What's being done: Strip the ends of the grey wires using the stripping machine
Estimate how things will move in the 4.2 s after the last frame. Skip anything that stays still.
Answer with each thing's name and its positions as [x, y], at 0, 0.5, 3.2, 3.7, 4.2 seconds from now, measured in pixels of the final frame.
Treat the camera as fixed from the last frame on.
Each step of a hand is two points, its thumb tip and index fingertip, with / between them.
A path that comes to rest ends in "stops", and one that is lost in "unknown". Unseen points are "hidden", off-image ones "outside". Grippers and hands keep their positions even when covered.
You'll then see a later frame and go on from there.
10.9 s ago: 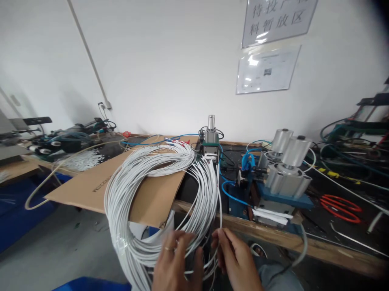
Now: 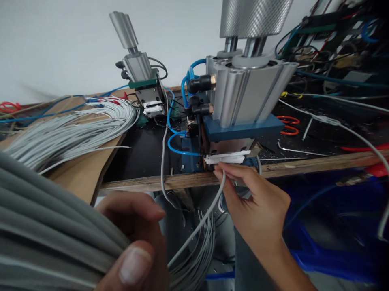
single grey wire: [211, 209] [211, 207] [232, 225] [229, 240] [224, 261]
right hand: [220, 172]/[219, 169] [220, 172]/[218, 169] [231, 198]/[230, 191] unknown

